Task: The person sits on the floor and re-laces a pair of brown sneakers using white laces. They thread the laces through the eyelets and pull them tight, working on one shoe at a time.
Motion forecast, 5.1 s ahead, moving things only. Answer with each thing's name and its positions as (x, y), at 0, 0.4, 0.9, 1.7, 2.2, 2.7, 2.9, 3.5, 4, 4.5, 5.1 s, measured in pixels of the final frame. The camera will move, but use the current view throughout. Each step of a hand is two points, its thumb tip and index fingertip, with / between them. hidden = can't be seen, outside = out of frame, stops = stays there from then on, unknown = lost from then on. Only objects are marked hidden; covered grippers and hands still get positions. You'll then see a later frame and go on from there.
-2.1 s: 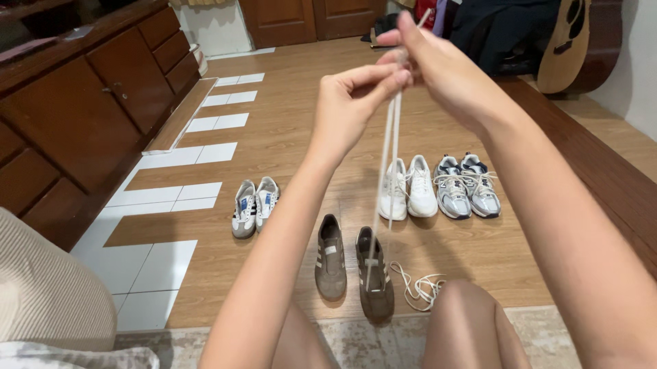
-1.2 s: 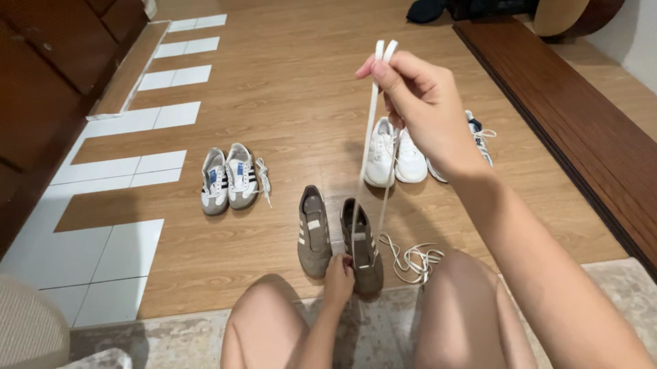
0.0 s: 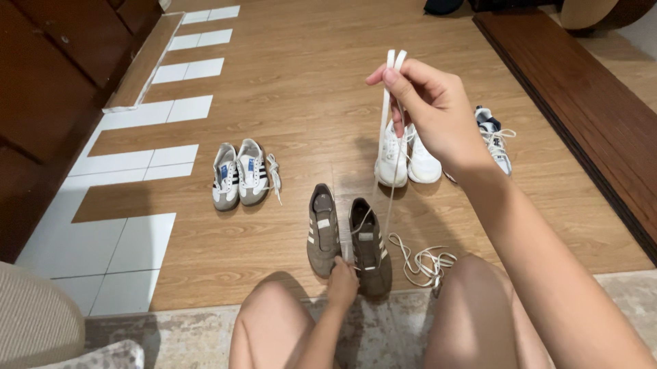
white shoelace: (384, 164) (384, 158) (394, 158) (410, 144) (406, 149) (382, 144) (396, 159) (379, 249) (369, 266) (370, 274) (372, 277)
left hand: (350, 265)/(345, 268) (345, 214)/(344, 217) (404, 70)/(401, 77) outside outside outside outside (241, 183)/(245, 178) (132, 203)/(132, 200) (360, 267)/(349, 262) (356, 275)/(353, 274)
right hand: (386, 75)/(370, 85) (393, 66)/(375, 77) (398, 36)/(376, 32) outside outside (383, 97)/(369, 92) (368, 113)/(376, 104) (494, 177)/(478, 180) (588, 162)/(576, 171) (379, 274)/(387, 262) (392, 276)/(396, 277)

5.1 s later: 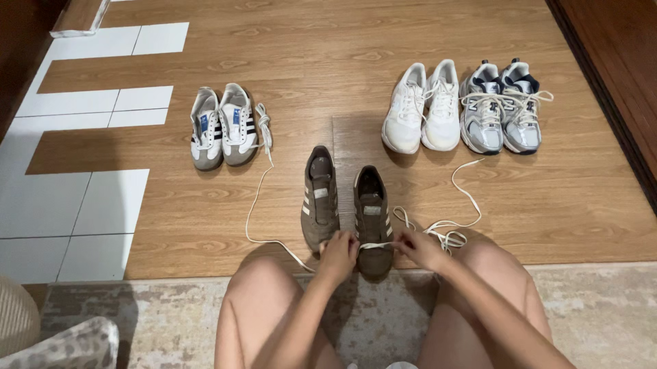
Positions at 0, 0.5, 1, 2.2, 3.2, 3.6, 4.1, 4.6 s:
white shoelace: (374, 245) (375, 244) (372, 244) (372, 244) (350, 241) (320, 243) (314, 248) (316, 248)
left hand: (357, 242)/(353, 241) (364, 248)/(357, 248) (355, 245)/(349, 243) (344, 217)/(341, 202) (265, 219)/(258, 219) (390, 240)/(388, 226) (380, 244)/(376, 241) (365, 241)/(363, 241)
right hand: (395, 245)/(399, 246) (394, 237)/(396, 233) (395, 238)/(397, 234) (421, 210)/(416, 215) (431, 253)/(428, 250) (396, 243)/(393, 235) (396, 248)/(390, 240) (380, 227)/(394, 215)

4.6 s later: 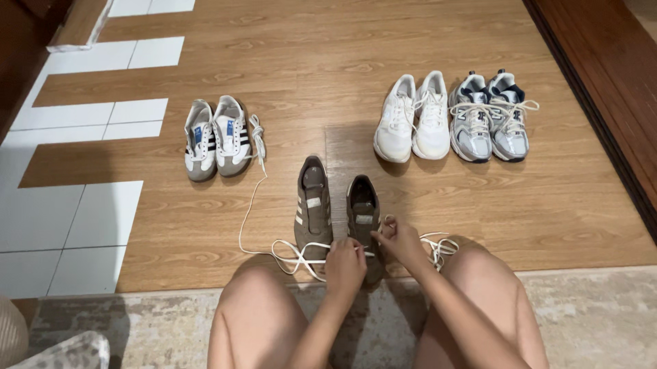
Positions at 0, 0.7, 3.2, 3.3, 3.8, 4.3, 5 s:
white shoelace: (311, 256) (312, 255) (374, 247) (372, 247) stops
right hand: (375, 234)/(389, 222) (382, 237)/(381, 224) (621, 174)/(623, 163) (601, 174)/(603, 162) (375, 242)/(380, 233) (367, 239)/(383, 244) (376, 243)/(374, 255)

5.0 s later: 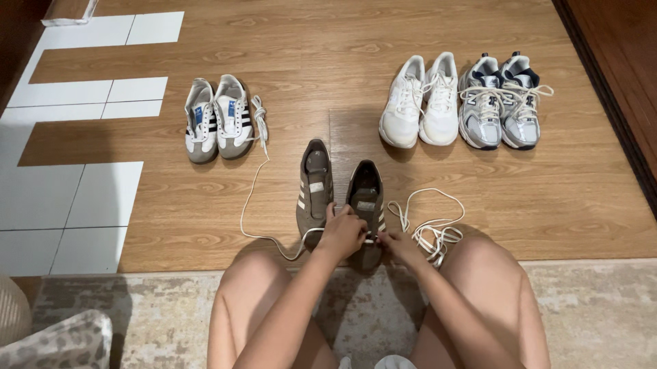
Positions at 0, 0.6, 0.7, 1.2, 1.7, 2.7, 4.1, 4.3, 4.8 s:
white shoelace: (372, 238) (373, 237) (371, 239) (361, 238) (368, 238) (382, 220) (407, 227) stops
left hand: (363, 234)/(362, 233) (366, 233)/(367, 230) (367, 221)/(371, 216) (333, 234)/(330, 239) (350, 217)/(350, 219) (291, 229)/(297, 228) (355, 229)/(349, 226) stops
right hand: (380, 232)/(377, 244) (392, 234)/(394, 236) (393, 234)/(393, 236) (391, 233)/(393, 235) (387, 227)/(392, 211) (476, 213)/(471, 209) (367, 232)/(368, 228) (368, 232)/(369, 229) (362, 236)/(362, 231)

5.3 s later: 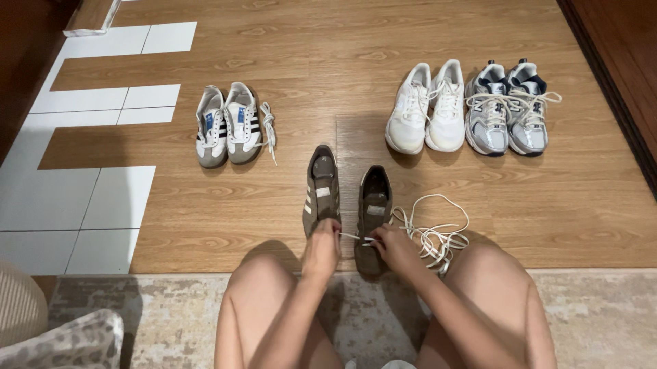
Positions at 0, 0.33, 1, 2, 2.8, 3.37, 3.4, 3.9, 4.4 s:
white shoelace: (372, 241) (369, 241) (374, 238) (380, 246) (362, 244) (373, 246) (373, 246) (357, 244) (364, 246)
left hand: (335, 232)/(335, 228) (297, 216)/(296, 213) (352, 229)/(347, 233) (351, 235)/(352, 239) (290, 196)/(296, 188) (315, 191)/(323, 193) (302, 188)/(310, 188) (128, 140)/(139, 143) (251, 195)/(242, 185)
right hand: (373, 242)/(374, 236) (375, 244)/(375, 238) (391, 257)/(391, 248) (375, 255)/(413, 225) (366, 259)/(393, 241) (346, 267)/(393, 239) (347, 268)/(393, 239) (357, 269)/(398, 242) (362, 266)/(385, 242)

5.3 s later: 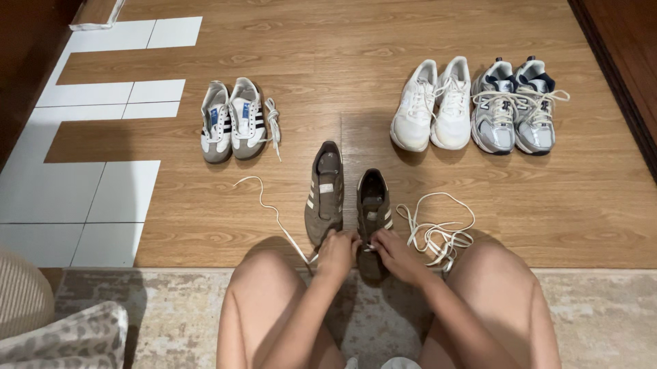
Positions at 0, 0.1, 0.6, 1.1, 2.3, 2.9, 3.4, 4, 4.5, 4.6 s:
white shoelace: (369, 247) (369, 246) (373, 247) (374, 246) (423, 245) (393, 249) (414, 246) (417, 247) (391, 248) (391, 247)
left hand: (358, 242)/(355, 241) (356, 238)/(353, 238) (349, 236)/(349, 242) (363, 215)/(360, 224) (372, 217)/(360, 207) (363, 233)/(357, 229) (360, 233)/(355, 230) (356, 236)/(350, 237) (338, 237)/(339, 232) (325, 233)/(329, 227)
right hand: (375, 246)/(373, 242) (377, 247)/(372, 240) (388, 245)/(399, 240) (417, 210)/(408, 212) (619, 32)/(588, 32) (381, 236)/(381, 230) (372, 238)/(372, 233) (371, 239)/(374, 221) (364, 262)/(410, 242) (365, 263)/(410, 242)

